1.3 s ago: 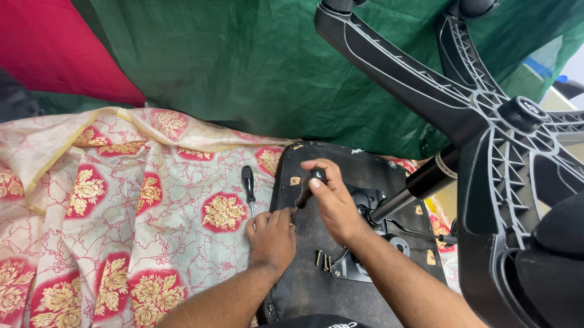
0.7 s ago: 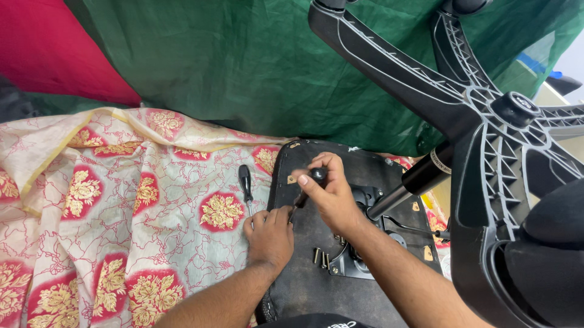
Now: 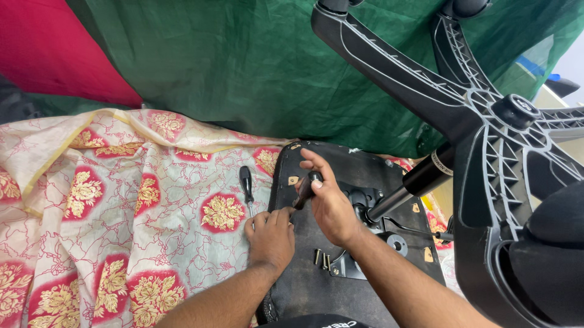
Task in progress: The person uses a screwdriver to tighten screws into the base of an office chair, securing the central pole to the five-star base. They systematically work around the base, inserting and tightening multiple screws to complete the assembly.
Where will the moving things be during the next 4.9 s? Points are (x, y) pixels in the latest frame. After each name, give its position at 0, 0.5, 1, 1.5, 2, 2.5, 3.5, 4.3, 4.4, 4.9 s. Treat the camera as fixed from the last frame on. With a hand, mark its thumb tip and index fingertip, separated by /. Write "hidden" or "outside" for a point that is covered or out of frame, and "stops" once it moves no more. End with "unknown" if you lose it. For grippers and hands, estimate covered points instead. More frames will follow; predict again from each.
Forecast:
right hand: (316, 185)/(307, 158) (319, 187)/(310, 164) (320, 186)/(311, 165) (318, 188)/(318, 162) (320, 186)/(315, 162) (305, 196)/(308, 173) (304, 177)/(321, 182) (316, 194)/(305, 178) (315, 197)/(308, 184) (312, 205)/(306, 185)

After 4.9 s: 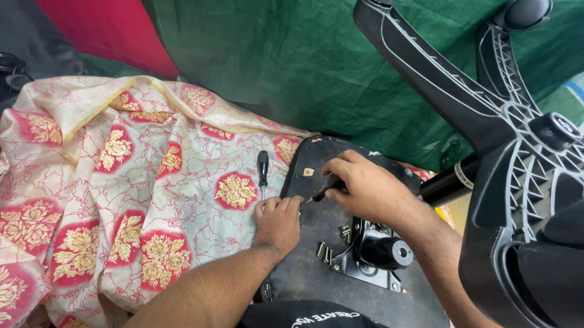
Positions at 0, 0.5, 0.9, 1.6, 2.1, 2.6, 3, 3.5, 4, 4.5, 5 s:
large black-handled screwdriver: (323, 190) (325, 195) (323, 191) (325, 193) (373, 177) (396, 203) (396, 201) (380, 192) (347, 203) (323, 219) (332, 223)
left hand: (296, 216)/(299, 199) (297, 215)/(300, 198) (297, 214)/(299, 197) (295, 213)/(298, 198) (316, 244)/(319, 225) (326, 264)/(329, 246) (323, 253)/(322, 241) (318, 238)/(320, 231) (315, 207)/(312, 201) (315, 226)/(311, 211) (327, 222)/(314, 221)
right hand: (326, 194)/(324, 174) (323, 184)/(340, 184) (334, 196)/(330, 178) (325, 184)/(339, 180) (386, 173)/(394, 168) (421, 203)/(426, 201) (421, 200)/(425, 196) (404, 189)/(407, 188) (351, 213)/(371, 208) (316, 247)/(335, 231) (338, 224)/(343, 243)

